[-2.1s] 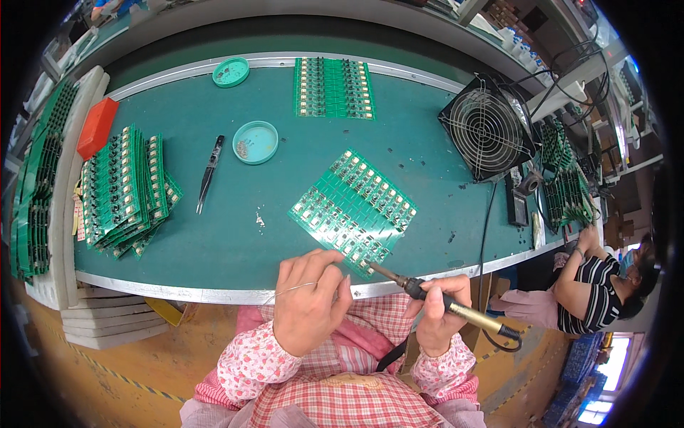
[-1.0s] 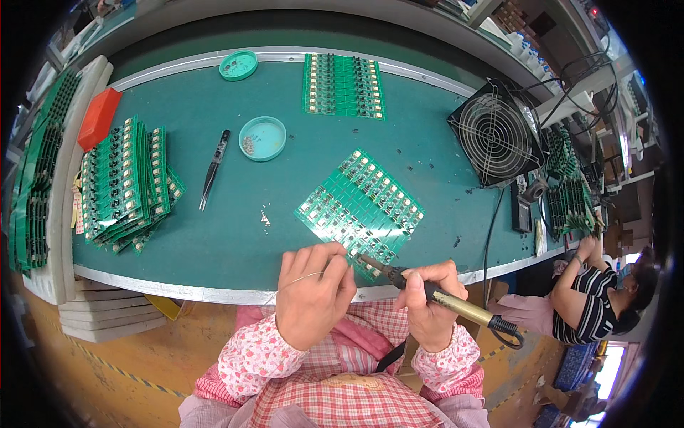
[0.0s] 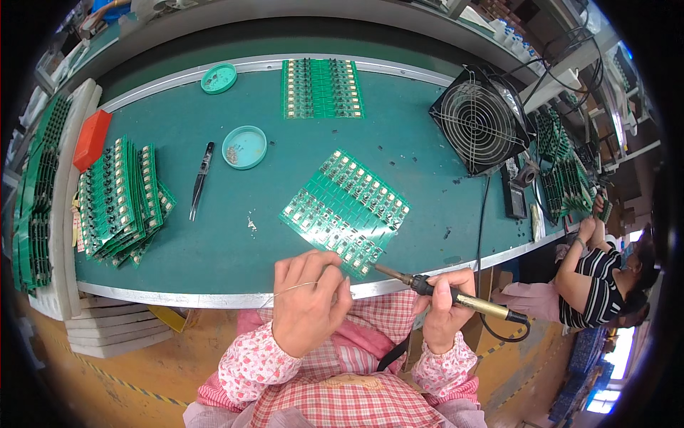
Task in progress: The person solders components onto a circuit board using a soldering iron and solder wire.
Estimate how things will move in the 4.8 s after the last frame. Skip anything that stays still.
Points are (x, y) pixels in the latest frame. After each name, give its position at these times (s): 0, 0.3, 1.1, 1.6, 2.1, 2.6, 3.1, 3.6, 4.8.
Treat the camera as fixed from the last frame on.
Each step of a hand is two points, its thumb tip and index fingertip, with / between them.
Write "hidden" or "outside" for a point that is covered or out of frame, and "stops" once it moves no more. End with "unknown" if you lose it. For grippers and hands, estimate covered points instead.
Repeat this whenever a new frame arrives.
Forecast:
soldering iron: (451, 293) (449, 286) (427, 323) (420, 328) (396, 348) (450, 282) (445, 275) (458, 284) (396, 349)
solder wire: (297, 285) (300, 284) (302, 286) (305, 286) (301, 286) (305, 283) (308, 281) (304, 288) (311, 289)
right hand: (440, 282)/(436, 282) (436, 273)/(431, 278) (402, 309)/(415, 307) (394, 311)/(408, 309) (381, 332)/(381, 327) (438, 269)/(434, 272) (429, 261)/(427, 267) (453, 272)/(446, 275) (377, 336)/(383, 330)

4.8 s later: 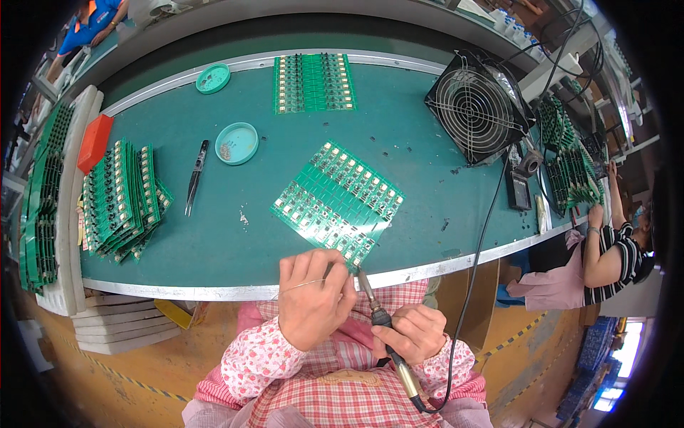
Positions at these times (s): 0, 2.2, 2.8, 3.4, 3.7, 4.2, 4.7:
soldering iron: (391, 345) (437, 301) (444, 277) (399, 211) (409, 203) (458, 223) (476, 272)
solder wire: (305, 282) (308, 275) (292, 282) (305, 285) (306, 275) (268, 264) (302, 219)
green circuit board panel: (338, 205) (338, 205) (338, 205) (336, 205) (337, 199) (359, 198) (389, 212)
left hand: (344, 280)/(341, 278) (345, 274)/(343, 271) (333, 280)/(328, 284) (347, 276)/(340, 279) (352, 269)/(344, 270) (302, 255)/(314, 251) (322, 234)/(337, 217)
right hand: (372, 331)/(377, 324) (421, 289)/(418, 285) (428, 264)/(429, 254) (386, 220)/(390, 185) (388, 213)/(405, 171) (428, 207)/(449, 171) (460, 260)/(488, 238)

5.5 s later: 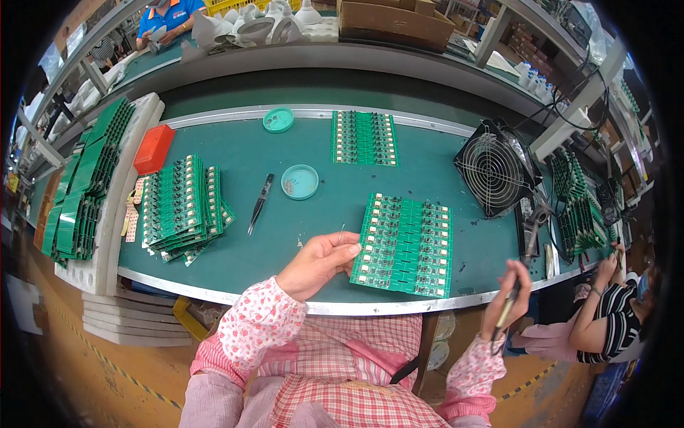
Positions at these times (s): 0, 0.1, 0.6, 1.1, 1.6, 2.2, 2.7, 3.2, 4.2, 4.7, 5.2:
soldering iron: (516, 287) (492, 288) (445, 279) (444, 278) (457, 297) (439, 328) (440, 326) (434, 328) (430, 326) (431, 326) (449, 291)
solder wire: (342, 229) (345, 229) (313, 227) (311, 228) (345, 209) (380, 214) (379, 214) (373, 214) (370, 214) (364, 216) (314, 185)
green circuit board panel: (404, 245) (406, 246) (381, 235) (381, 238) (380, 272) (383, 281) (382, 281) (378, 281) (378, 280) (378, 284) (318, 233)
left hand: (357, 248)/(369, 244) (357, 247)/(371, 244) (330, 245)/(342, 236) (328, 246)/(339, 236) (353, 230)/(366, 228) (380, 234)/(383, 235) (379, 234)/(382, 235) (375, 235)/(376, 236) (377, 239)/(378, 239) (373, 246)/(372, 245) (267, 216)/(274, 206)
right hand: (513, 273)/(516, 262) (487, 280)/(488, 268) (423, 276)/(442, 256) (420, 279)/(443, 257) (432, 297)/(462, 272) (417, 326)/(436, 309) (417, 324)/(436, 308) (411, 327)/(431, 310) (408, 328)/(427, 310) (412, 326)/(429, 309) (437, 287)/(445, 270)

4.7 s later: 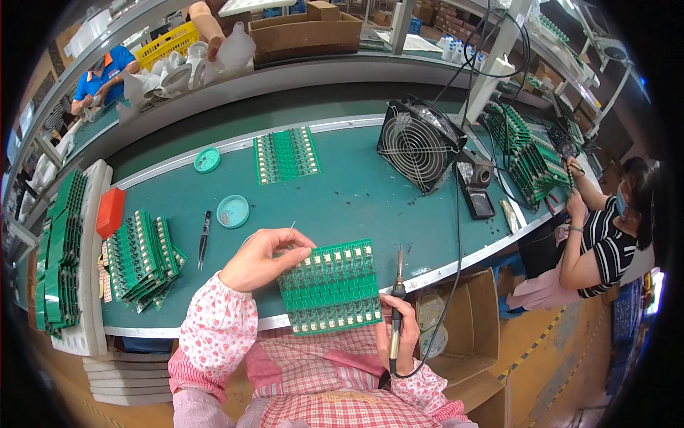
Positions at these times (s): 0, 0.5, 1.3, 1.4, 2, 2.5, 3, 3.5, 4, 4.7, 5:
soldering iron: (397, 314) (399, 274) (384, 259) (384, 260) (380, 266) (379, 266) (375, 269) (378, 242) (358, 271) (367, 271) (370, 266)
solder wire: (292, 227) (240, 211) (173, 189) (189, 202) (225, 181) (238, 205) (258, 240) (290, 287) (284, 290) (257, 303) (262, 301)
green circuit board panel: (330, 287) (248, 256) (216, 162) (255, 148) (283, 153) stops
green circuit board panel: (131, 255) (131, 255) (131, 255) (131, 255) (131, 255) (131, 255) (136, 251) (340, 266) (318, 261) (326, 271) (329, 273)
left hand: (307, 252)/(309, 252) (203, 248)/(208, 239) (179, 183)/(182, 174) (215, 163)/(217, 157) (258, 164)/(251, 160) (207, 168)/(178, 163) (155, 239)/(107, 227) (354, 278)/(309, 246) (328, 291)/(320, 286) (303, 292)/(301, 299) (299, 281)/(306, 293)
right hand: (378, 319)/(387, 297) (386, 274)/(387, 256) (371, 261)/(372, 245) (371, 262)/(372, 246) (368, 268)/(370, 254) (367, 267)/(367, 254) (364, 269)/(363, 256) (360, 249)/(363, 219) (341, 285)/(343, 268) (347, 286)/(355, 264) (355, 282)/(355, 259)

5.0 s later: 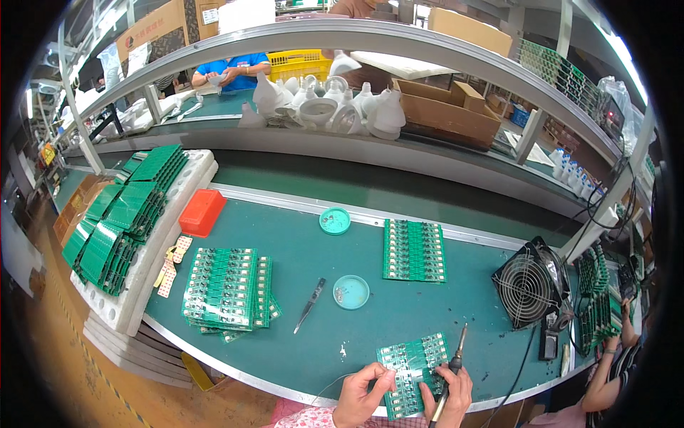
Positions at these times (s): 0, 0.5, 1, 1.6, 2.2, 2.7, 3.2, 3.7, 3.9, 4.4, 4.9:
soldering iron: (450, 379) (450, 376) (451, 376) (460, 364) (445, 384) (451, 364) (422, 411) (441, 399) (447, 401) (441, 424) (424, 422)
solder wire: (342, 377) (343, 376) (349, 375) (323, 381) (290, 387) (330, 381) (342, 399) (318, 388) (319, 386) (333, 382) (341, 385)
green circuit board panel: (415, 374) (415, 373) (415, 372) (419, 364) (413, 377) (417, 366) (418, 367) (418, 366) (419, 366) (425, 363) (425, 363)
left hand: (386, 374)/(386, 385) (393, 377)/(392, 384) (406, 366)/(403, 375) outside (334, 385)/(342, 397) (384, 388)/(379, 389) (388, 415)/(386, 412) (364, 393)/(356, 400) (366, 391)/(357, 397) (374, 386)/(364, 392) (377, 386)/(369, 391)
right hand: (429, 386)/(442, 370) (435, 382)/(444, 366) (436, 380)/(445, 366) (430, 379)/(443, 364) (434, 381)/(442, 368) (437, 369)/(440, 350) (403, 418)/(407, 412) (412, 405)/(430, 386) (418, 411)/(434, 388) (421, 413)/(425, 407) (408, 410)/(415, 407)

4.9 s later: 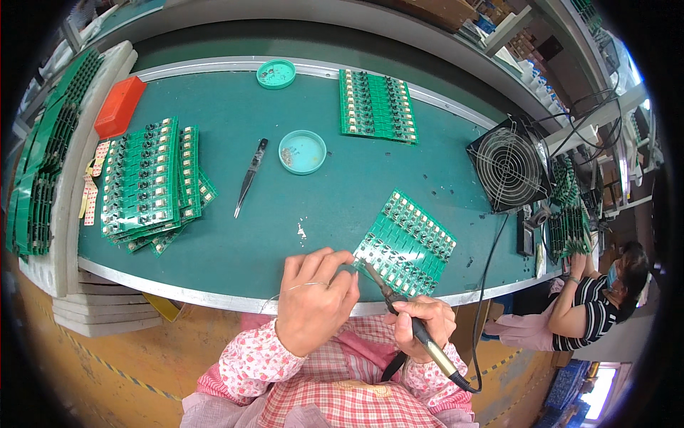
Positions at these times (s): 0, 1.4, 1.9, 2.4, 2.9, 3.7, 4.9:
soldering iron: (417, 326) (426, 331) (418, 332) (398, 342) (428, 338) (405, 346) (453, 308)
solder wire: (307, 285) (312, 284) (316, 284) (312, 285) (318, 287) (317, 282) (319, 278)
left hand: (350, 281)/(342, 288) (356, 286)/(347, 292) (357, 284)/(348, 289) (355, 286)/(346, 291) (362, 288)/(354, 291) stops
right hand: (396, 311)/(403, 305) (402, 316)/(419, 313) (396, 317)/(409, 313) (383, 323)/(391, 320) (405, 324)/(420, 319) (390, 328)/(398, 324) (433, 292)/(436, 294)

